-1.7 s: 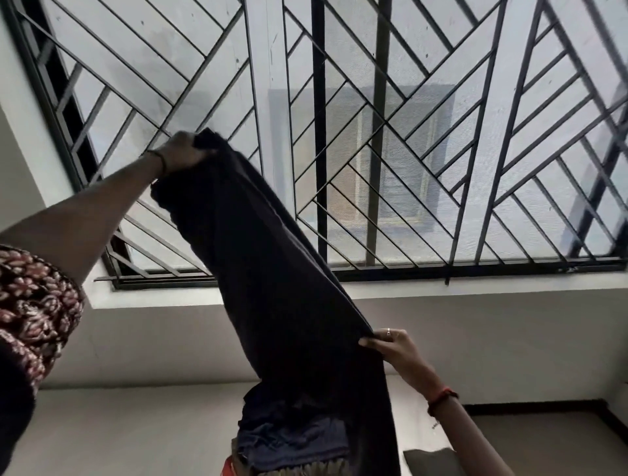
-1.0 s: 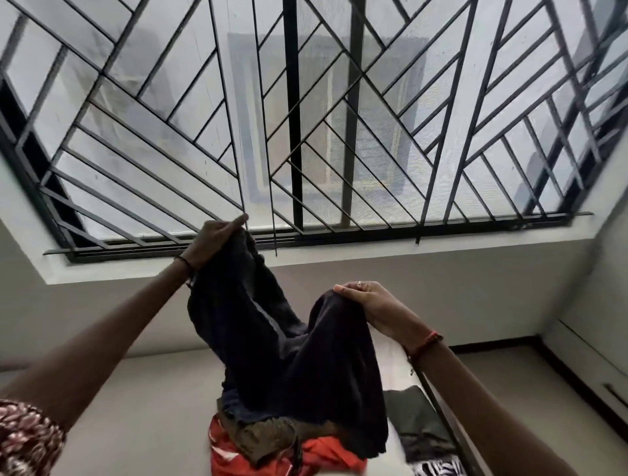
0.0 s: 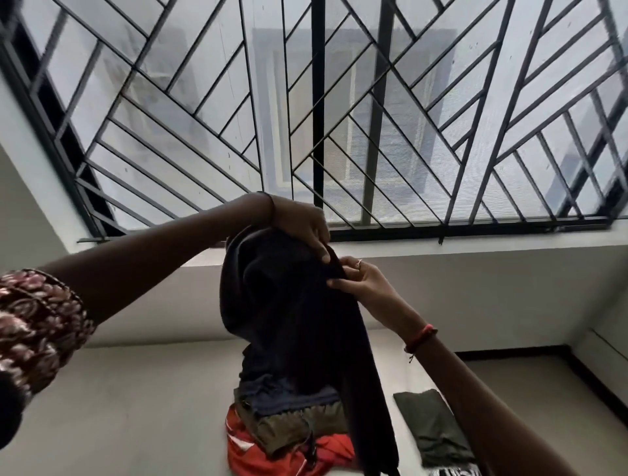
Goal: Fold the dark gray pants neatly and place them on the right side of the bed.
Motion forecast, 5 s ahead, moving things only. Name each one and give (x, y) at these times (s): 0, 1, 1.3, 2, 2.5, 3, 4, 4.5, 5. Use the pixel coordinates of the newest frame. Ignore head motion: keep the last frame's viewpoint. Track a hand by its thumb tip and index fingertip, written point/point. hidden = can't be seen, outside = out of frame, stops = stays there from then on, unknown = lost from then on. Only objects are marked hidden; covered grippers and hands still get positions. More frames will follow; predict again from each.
dark gray pants: (299, 314) (290, 236) (292, 276) (335, 414) (315, 397) (315, 414) (340, 411) (344, 401) (359, 417)
right hand: (327, 284)/(324, 269) (373, 331)/(381, 341) (395, 324)/(391, 335) (346, 329)/(351, 341) (399, 365)/(394, 359) (385, 299)/(383, 294) (327, 347)/(325, 338) (344, 333)/(359, 314) (331, 332)/(333, 327)

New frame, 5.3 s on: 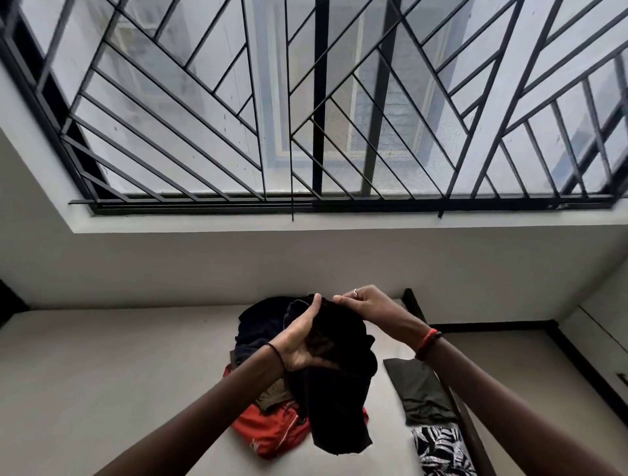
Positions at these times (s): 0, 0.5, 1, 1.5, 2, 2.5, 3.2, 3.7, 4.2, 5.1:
dark gray pants: (339, 378) (343, 382) (342, 380) (340, 383) (355, 422) (336, 458) outside outside outside outside
left hand: (320, 297)/(347, 321) (332, 318)/(341, 328) (328, 315)/(343, 319) (333, 349)/(331, 290) (347, 378)/(333, 350) (331, 426)/(328, 393) outside/(348, 468) outside outside outside
right hand: (329, 299)/(342, 321) (349, 315)/(341, 313) (336, 368)/(329, 308) (360, 350)/(348, 340) (364, 376)/(353, 355) (360, 443)/(362, 405) outside outside outside outside

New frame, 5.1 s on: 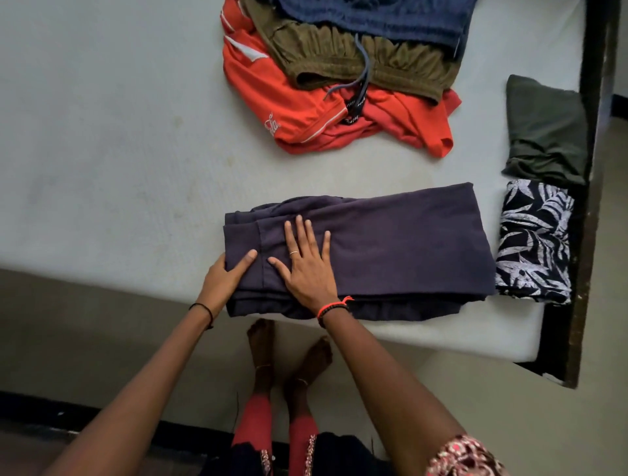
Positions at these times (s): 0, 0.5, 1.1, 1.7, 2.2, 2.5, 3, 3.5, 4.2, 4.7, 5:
dark gray pants: (363, 255) (363, 252) (408, 244) (405, 244) (398, 256) (397, 252) (402, 249) (404, 254) (399, 263) (411, 267) (405, 266)
left hand: (255, 251)/(247, 249) (271, 249)/(258, 242) (382, 258)/(356, 218) (347, 291)/(304, 267) (332, 301)/(314, 291) (331, 302)/(319, 301) (313, 206)/(314, 218) (331, 211)/(308, 210) (365, 203)/(347, 186) (404, 263)/(393, 231) (368, 213)/(356, 197)
right hand: (274, 257)/(292, 221) (333, 227)/(335, 222) (357, 229)/(356, 226) (360, 255)/(382, 237) (312, 199)/(322, 199) (320, 185)/(323, 191) (290, 288)/(334, 245) (320, 275)/(355, 232) (401, 276)/(402, 265) (450, 257)/(448, 235) (431, 212)/(452, 191)

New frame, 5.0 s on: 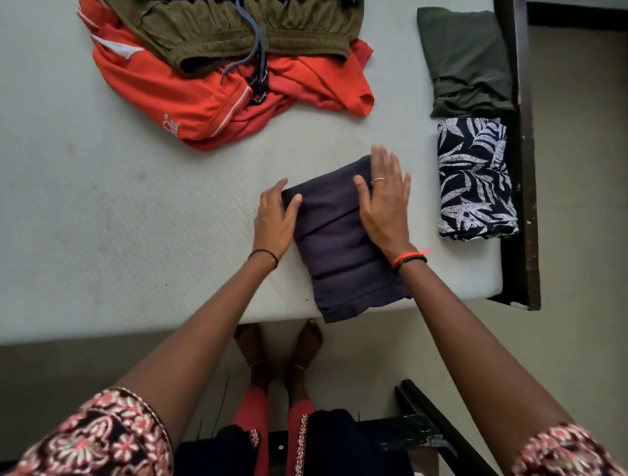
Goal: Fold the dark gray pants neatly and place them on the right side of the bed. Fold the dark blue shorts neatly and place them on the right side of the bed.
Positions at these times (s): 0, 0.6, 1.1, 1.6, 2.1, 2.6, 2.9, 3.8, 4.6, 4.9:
dark gray pants: (343, 240) (353, 237) (387, 215) (412, 179) (417, 173) (410, 185) (425, 186) (423, 96) stops
left hand: (298, 195)/(285, 180) (339, 233)/(327, 232) (375, 206)/(367, 210) (401, 168)/(387, 172) (410, 178)/(389, 169) (390, 208)/(364, 203) (386, 208)/(367, 199) (197, 16)/(215, 22) outside outside
right hand: (359, 178)/(376, 150) (377, 210)/(375, 208) (406, 195)/(386, 204) (428, 173)/(424, 169) (432, 172)/(443, 158) (427, 198)/(442, 179) (448, 200)/(462, 191) (327, 32)/(323, 28) outside (340, 24)/(353, 8)

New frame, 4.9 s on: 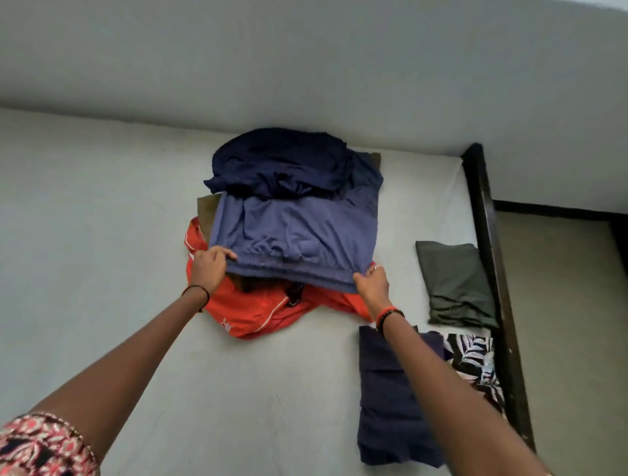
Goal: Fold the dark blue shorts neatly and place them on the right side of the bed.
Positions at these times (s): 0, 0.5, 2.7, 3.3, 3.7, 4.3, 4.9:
dark blue shorts: (294, 236) (316, 204) hidden hidden hidden hidden hidden
left hand: (217, 255)/(236, 257) (196, 143)/(186, 110) unknown
right hand: (356, 276)/(365, 273) (450, 240)/(453, 238) unknown

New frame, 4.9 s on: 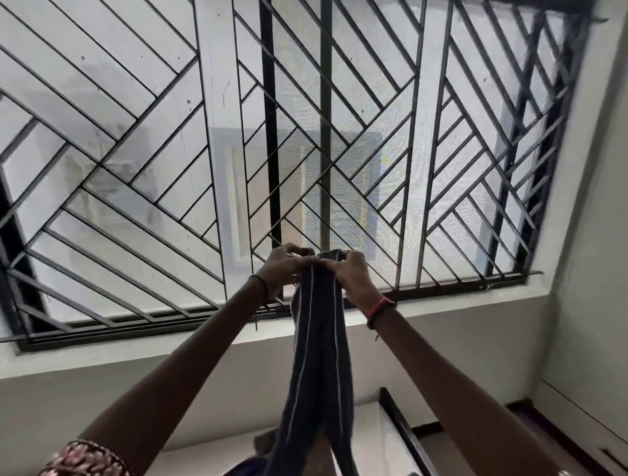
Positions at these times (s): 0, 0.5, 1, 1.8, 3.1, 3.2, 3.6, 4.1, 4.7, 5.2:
dark blue shorts: (317, 363) (328, 367) (334, 400) (319, 436) outside outside outside outside outside outside
left hand: (318, 260)/(313, 255) (307, 245)/(316, 254) (311, 319)/(313, 299) (286, 370)/(295, 354) (280, 429)/(279, 420) (273, 460)/(276, 453) outside unknown
right hand: (315, 261)/(318, 263) (324, 268)/(321, 265) (352, 270)/(344, 277) (350, 368)/(343, 346) (355, 437)/(355, 422) (353, 464)/(354, 445) outside outside outside outside

